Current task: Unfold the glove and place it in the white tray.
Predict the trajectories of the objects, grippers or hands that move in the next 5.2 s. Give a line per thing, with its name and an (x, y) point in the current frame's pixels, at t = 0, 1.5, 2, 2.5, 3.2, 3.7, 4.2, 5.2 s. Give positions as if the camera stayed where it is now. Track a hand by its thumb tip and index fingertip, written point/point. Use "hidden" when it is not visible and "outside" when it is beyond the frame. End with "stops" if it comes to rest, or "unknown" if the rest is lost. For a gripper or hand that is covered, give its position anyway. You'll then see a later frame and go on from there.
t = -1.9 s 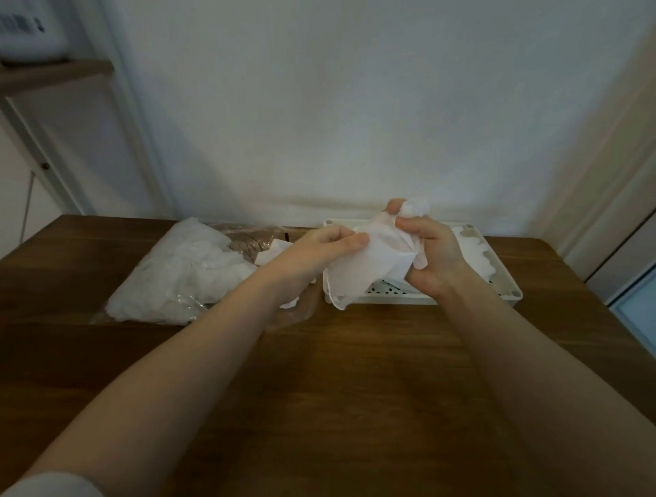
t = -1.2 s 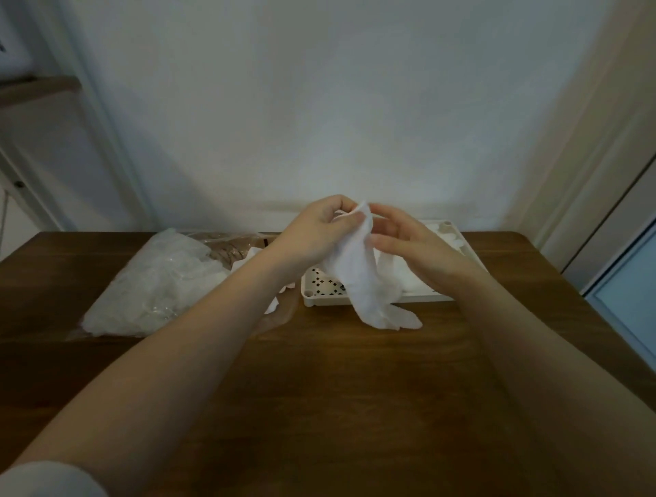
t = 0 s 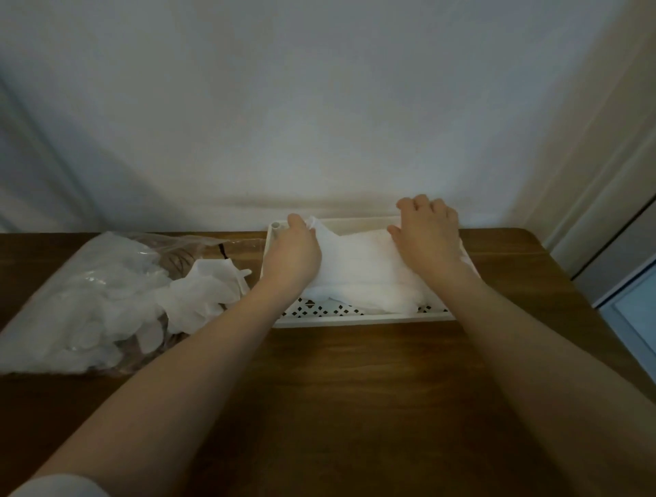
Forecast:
white disposable glove: (364, 266) (348, 279) (350, 275) (355, 278) stops
white disposable glove: (203, 291) (203, 291) (203, 291) (203, 291) (198, 315) (218, 285) (237, 302) (385, 205)
left hand: (309, 226)/(300, 229) (312, 267)/(314, 271) (342, 291)/(305, 293) (328, 290)/(311, 242) (194, 243)/(212, 232) (197, 243)/(207, 265) (249, 259)/(242, 279) (345, 191)/(341, 188)
right hand: (392, 219)/(402, 201) (361, 282)/(380, 293) (365, 305)/(381, 238) (359, 289)/(378, 225) (208, 283)/(220, 289) (289, 242)/(282, 270) (289, 229)/(287, 248) (433, 179)/(421, 188)

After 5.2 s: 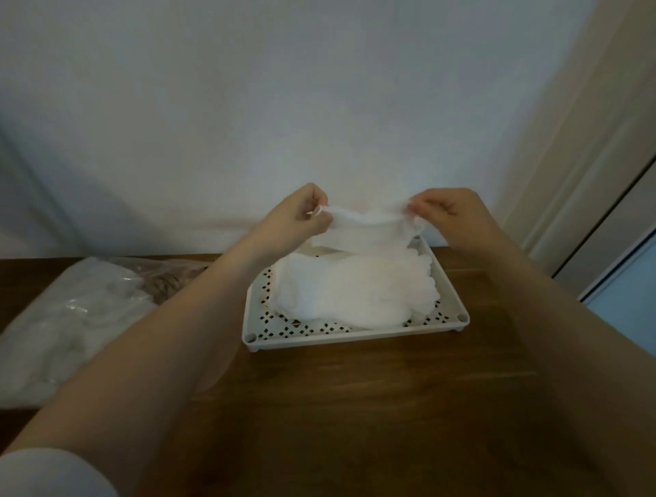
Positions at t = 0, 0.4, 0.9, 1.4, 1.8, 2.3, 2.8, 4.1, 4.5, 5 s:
white disposable glove: (367, 230) (341, 291) (346, 288) (333, 297) stops
white disposable glove: hidden hidden hidden hidden hidden hidden hidden (197, 346) (201, 323) (219, 309)
clear plastic bag of gloves: (77, 323) (77, 323) (77, 323) (77, 323) (77, 323) (131, 331) (141, 336) (116, 338) (92, 343) (90, 333)
left hand: (329, 215)/(325, 213) (306, 280)/(306, 288) (315, 299)/(286, 313) (296, 265)/(284, 286) (146, 263)/(168, 243) (63, 279)/(80, 304) (80, 272)/(96, 281) (215, 363)/(220, 305) (197, 340)/(200, 315) (192, 335)/(184, 298)
right hand: (410, 205)/(400, 213) (352, 273)/(377, 270) (369, 317)/(389, 251) (328, 274)/(340, 246) (196, 337)/(185, 341) (141, 332)/(140, 293) (138, 332)/(141, 309) (202, 331)/(204, 347) (224, 290)/(215, 300) (257, 220)/(254, 236)

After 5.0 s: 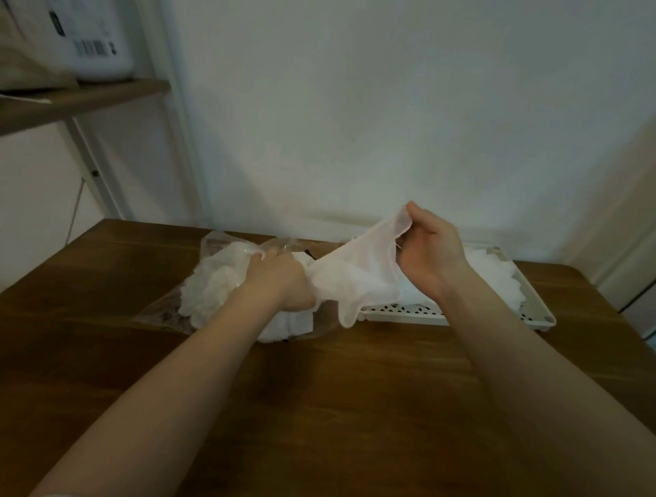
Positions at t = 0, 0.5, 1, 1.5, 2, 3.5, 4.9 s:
white disposable glove: (361, 271) (361, 251) (409, 246) (450, 254) (460, 300) (461, 275) (467, 288)
left hand: (317, 295)/(305, 267) (352, 318)/(344, 309) (331, 265)/(326, 235) (414, 195)/(418, 197) (434, 197)/(450, 215) (395, 256)/(386, 244) (356, 247)/(353, 245)
right hand: (401, 205)/(404, 215) (414, 200)/(386, 204) (452, 190)/(430, 188) (428, 222)/(437, 203) (445, 247)/(424, 236) (475, 247)/(475, 236) (352, 269)/(343, 263)

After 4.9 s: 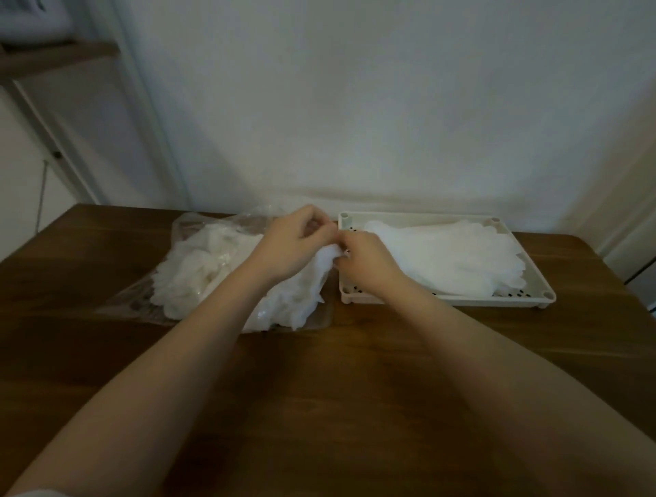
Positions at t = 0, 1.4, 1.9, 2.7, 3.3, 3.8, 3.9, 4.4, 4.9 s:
white disposable glove: (316, 268) (421, 270) (496, 281) (497, 241) (467, 245) (453, 249) (453, 260) stops
left hand: (336, 226)/(334, 224) (376, 156)/(391, 177) (446, 201)/(419, 221) (390, 212)/(397, 226) (374, 226)/(358, 221) (371, 241)/(376, 233) (379, 240)/(368, 233) (359, 197)/(365, 193) (336, 260)/(334, 247)
right hand: (335, 249)/(325, 243) (414, 211)/(412, 199) (424, 199)/(431, 207) (488, 228)/(491, 246) (407, 277)/(403, 236) (439, 289)/(448, 231) (438, 291)/(450, 230) (385, 242)/(375, 232) (320, 258)/(315, 263)

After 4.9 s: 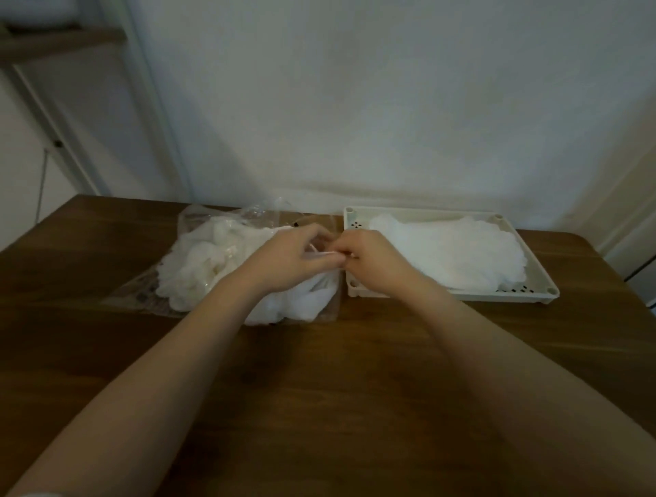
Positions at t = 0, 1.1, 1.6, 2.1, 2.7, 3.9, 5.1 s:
white disposable glove: (313, 287) (404, 245) (467, 216) (502, 246) (481, 171) (426, 250) (442, 253)
left hand: (344, 253)/(341, 240) (420, 160)/(422, 170) (389, 159)/(393, 159) (459, 239)/(455, 237) (420, 174)/(425, 172) (394, 234)/(390, 215) (321, 239)/(321, 242)
right hand: (327, 251)/(322, 257) (458, 159)/(399, 204) (472, 175)/(478, 181) (470, 208)/(470, 212) (523, 149)/(509, 152) (430, 231)/(443, 216) (341, 207)/(335, 206)

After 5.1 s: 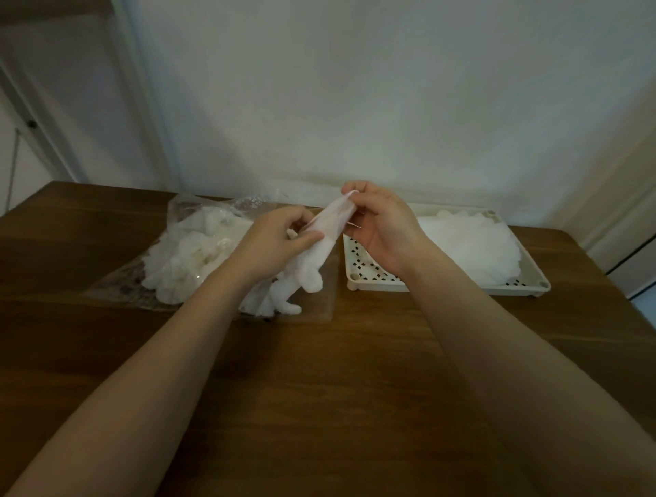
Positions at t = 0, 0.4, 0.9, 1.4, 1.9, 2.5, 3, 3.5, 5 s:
white disposable glove: (313, 251) (301, 243) (298, 231) (383, 214) (429, 226) (508, 235) (437, 248) (429, 248) (429, 243)
left hand: (324, 232)/(324, 234) (298, 172)/(306, 185) (314, 136)/(317, 144) (395, 118)/(400, 126) (433, 171)/(425, 186) (488, 216)/(477, 209) (415, 210)/(406, 203) (386, 215)/(379, 201) (419, 188)/(417, 186)
right hand: (345, 199)/(340, 197) (338, 195)/(307, 224) (306, 189)/(295, 197) (418, 138)/(361, 176) (449, 198)/(449, 199) (534, 218)/(529, 220) (465, 202)/(452, 187) (455, 254)/(468, 224) (437, 201)/(424, 181)

